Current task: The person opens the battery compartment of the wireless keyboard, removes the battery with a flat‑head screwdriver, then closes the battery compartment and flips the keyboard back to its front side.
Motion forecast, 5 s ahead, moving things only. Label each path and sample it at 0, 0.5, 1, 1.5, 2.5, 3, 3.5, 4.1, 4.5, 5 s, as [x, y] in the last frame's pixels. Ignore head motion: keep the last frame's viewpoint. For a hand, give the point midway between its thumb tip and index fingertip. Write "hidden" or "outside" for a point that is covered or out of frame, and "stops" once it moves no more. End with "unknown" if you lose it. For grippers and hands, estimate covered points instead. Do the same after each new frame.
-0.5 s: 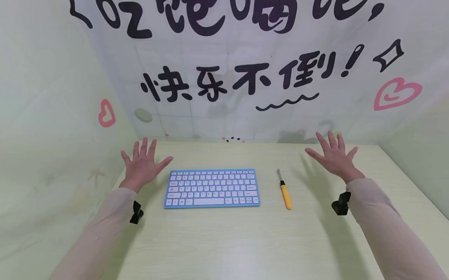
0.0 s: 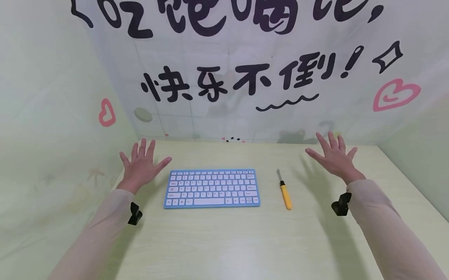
blue wireless keyboard: [212, 188] [212, 188] [212, 188] [212, 188] [213, 188] [215, 184] [215, 181] [215, 174] [215, 171] [213, 170]
left hand: [161, 150] [163, 160] [166, 171] [170, 177] [169, 179] [170, 173] [171, 167] [169, 159] [167, 155] [163, 154]
right hand: [315, 142] [293, 156] [265, 173] [254, 180] [255, 180] [258, 177] [259, 173] [260, 168] stops

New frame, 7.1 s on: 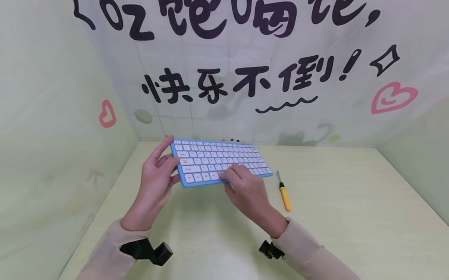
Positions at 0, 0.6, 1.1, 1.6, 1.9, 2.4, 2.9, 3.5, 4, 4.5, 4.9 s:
blue wireless keyboard: [222, 162] [219, 156] [219, 148] [226, 145] [231, 141] [236, 137] [238, 133] [240, 127] [247, 119] [255, 122] [258, 124]
small blue battery cover: hidden hidden hidden hidden hidden hidden hidden hidden [234, 83] [253, 82] [266, 82]
left hand: [174, 147] [186, 139] [200, 125] [211, 120] [218, 116] [226, 123] [229, 144] [225, 160] [218, 156] [213, 156] [210, 157]
right hand: [223, 179] [232, 173] [238, 166] [243, 164] [248, 162] [252, 154] [254, 147] [257, 142] [262, 139] [272, 138] [280, 137]

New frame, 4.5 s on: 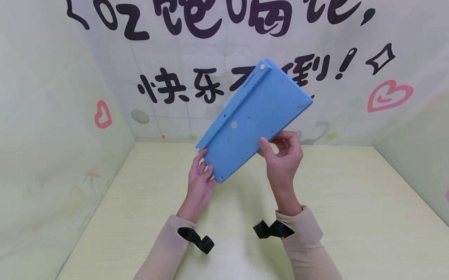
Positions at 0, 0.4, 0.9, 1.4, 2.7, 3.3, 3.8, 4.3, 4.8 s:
blue wireless keyboard: [251, 121] [254, 124] [248, 131] [233, 143] [214, 176] [213, 182] [209, 187] stops
small blue battery cover: [249, 82] [262, 82] [260, 88] [252, 105] [243, 157] [242, 164] [239, 170] stops
left hand: [209, 156] [207, 157] [197, 159] [182, 162] [172, 174] [172, 178] [171, 183] [170, 186] [171, 187]
right hand: [268, 137] [276, 136] [282, 131] [283, 132] [257, 169] [254, 179] [251, 184] stops

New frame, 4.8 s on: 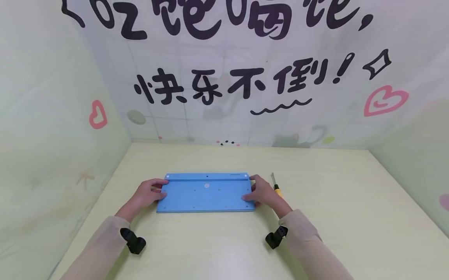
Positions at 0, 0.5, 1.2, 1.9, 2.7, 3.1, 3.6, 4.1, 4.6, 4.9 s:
left hand: [167, 189] [169, 185] [203, 175] [232, 176] [234, 179] stops

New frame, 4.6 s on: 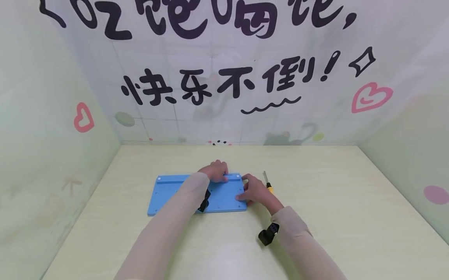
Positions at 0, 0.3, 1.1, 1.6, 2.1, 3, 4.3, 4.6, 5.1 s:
small blue battery cover: [229, 176] [230, 176] [229, 176] [226, 174] [223, 171] stops
left hand: [228, 178] [228, 178] [227, 175] [224, 171] [220, 168] [219, 167] [220, 175] stops

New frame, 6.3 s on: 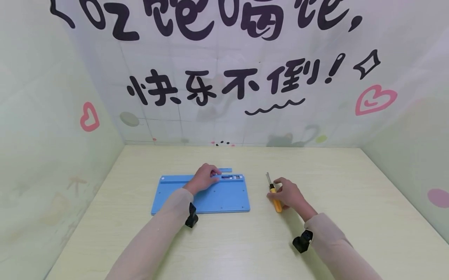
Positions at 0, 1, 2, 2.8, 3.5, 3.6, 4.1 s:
yellow-handled flat-head screwdriver: [274, 194] [270, 182] [255, 171] [251, 169] [241, 165] stops
right hand: [273, 190] [267, 181] [253, 173] [250, 171] [243, 161] stops

